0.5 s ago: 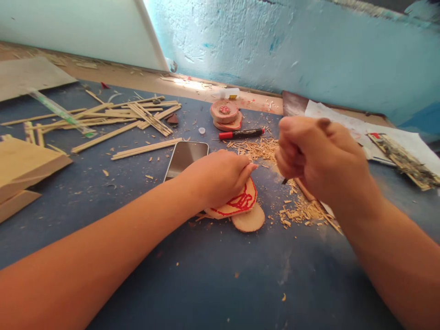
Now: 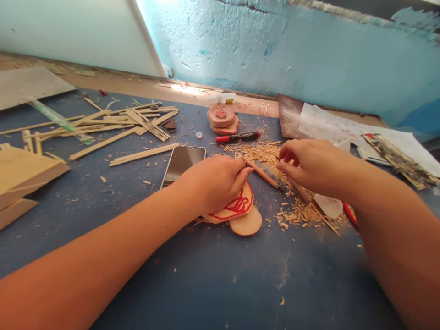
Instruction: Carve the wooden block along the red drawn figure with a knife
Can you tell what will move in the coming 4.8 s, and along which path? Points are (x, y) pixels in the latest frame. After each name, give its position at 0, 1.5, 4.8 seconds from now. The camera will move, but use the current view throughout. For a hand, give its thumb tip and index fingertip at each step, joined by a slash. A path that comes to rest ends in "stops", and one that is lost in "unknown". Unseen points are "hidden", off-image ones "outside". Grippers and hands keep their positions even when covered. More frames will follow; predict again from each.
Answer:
wooden block with red drawn figure: (234, 204) (227, 210) (226, 213)
wooden-handled carving knife: (301, 191) (274, 202) (280, 193)
left hand: (247, 170)/(237, 182) (247, 172)/(239, 188) (243, 181)/(239, 186)
right hand: (279, 165)/(280, 163) (256, 198)/(261, 269) (249, 179)/(283, 219)

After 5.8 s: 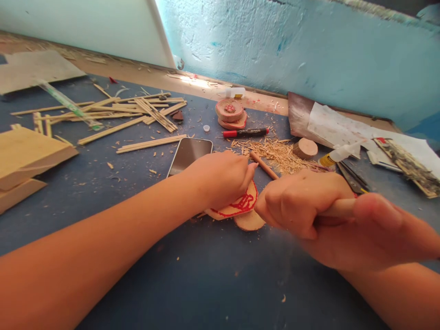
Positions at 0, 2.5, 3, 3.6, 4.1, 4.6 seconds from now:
wooden-handled carving knife: (323, 209) (349, 193) (343, 207) (326, 208) (291, 225) (324, 198)

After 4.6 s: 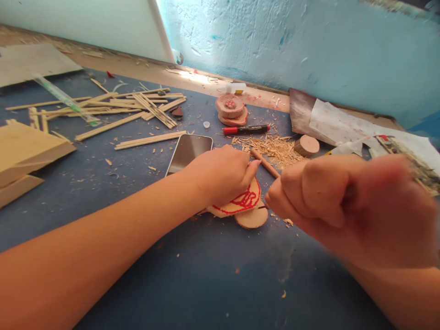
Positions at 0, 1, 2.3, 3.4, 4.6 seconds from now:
wooden block with red drawn figure: (241, 199) (238, 201) (244, 187) stops
wooden-handled carving knife: (266, 164) (266, 164) (279, 143) (330, 178) hidden
wooden-handled carving knife: (330, 194) (296, 195) hidden hidden (281, 175)
left hand: (256, 163)/(240, 177) (252, 164)/(242, 178) (255, 217)/(262, 176) (245, 217)/(258, 188) (246, 216)/(255, 177)

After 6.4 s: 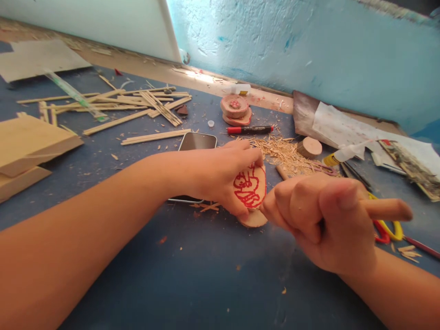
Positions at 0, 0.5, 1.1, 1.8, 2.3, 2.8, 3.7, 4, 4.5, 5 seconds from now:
wooden block with red drawn figure: (249, 187) (248, 188) (247, 189) (249, 188) (248, 187) (247, 187) (243, 182) (243, 182) (240, 175) (248, 174)
wooden-handled carving knife: (340, 209) (336, 220) (314, 197) (329, 196) (344, 181) (331, 189) hidden hidden hidden hidden
right hand: (333, 179)/(316, 241) (326, 205)/(303, 250) (299, 165)/(306, 226) (323, 164)/(314, 229) (319, 145)/(320, 215) (305, 161)/(305, 222) (273, 179)/(266, 152) (264, 193)/(251, 163) (263, 189)/(254, 157) (262, 189)/(253, 164)

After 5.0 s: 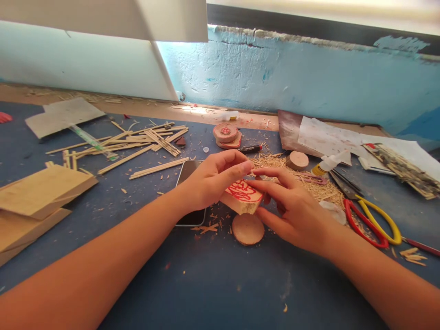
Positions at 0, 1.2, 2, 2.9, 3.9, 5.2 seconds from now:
wooden block with red drawn figure: (241, 194) (237, 192) (240, 192) (231, 178) (231, 177) (238, 161)
wooden-handled carving knife: hidden hidden hidden (266, 207) (260, 205) (275, 195)
left hand: (259, 167)/(253, 172) (231, 131)/(243, 150) (225, 154)/(251, 147) (227, 135)/(242, 156) (239, 137)/(235, 150) (270, 195)/(236, 148)
right hand: (256, 206)/(245, 183) (253, 211)/(253, 175) (254, 211)/(254, 164) (274, 203)/(264, 209) (264, 213)/(241, 190) (271, 196)/(264, 225)

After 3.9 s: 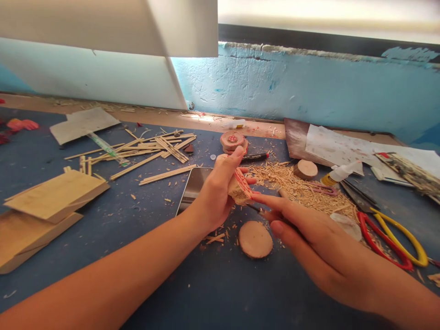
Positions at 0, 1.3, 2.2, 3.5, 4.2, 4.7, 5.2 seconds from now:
wooden block with red drawn figure: (239, 186) (247, 170) (259, 175) (262, 197) (248, 190) (257, 188) (256, 195)
wooden-handled carving knife: (269, 216) (286, 207) (298, 212) (298, 191) (308, 181) (319, 183) (317, 203)
left hand: (249, 147)/(243, 159) (280, 207)/(244, 157) (282, 217)/(258, 161) (280, 210)/(270, 174) (256, 186)/(248, 183) (260, 188)/(259, 180) (264, 202)/(260, 192)
right hand: (274, 225)/(250, 200) (282, 208)/(274, 238) (293, 207)/(282, 239) (286, 195)/(275, 178) (287, 184)/(281, 184) (311, 174)/(295, 178) (341, 182)/(327, 218)

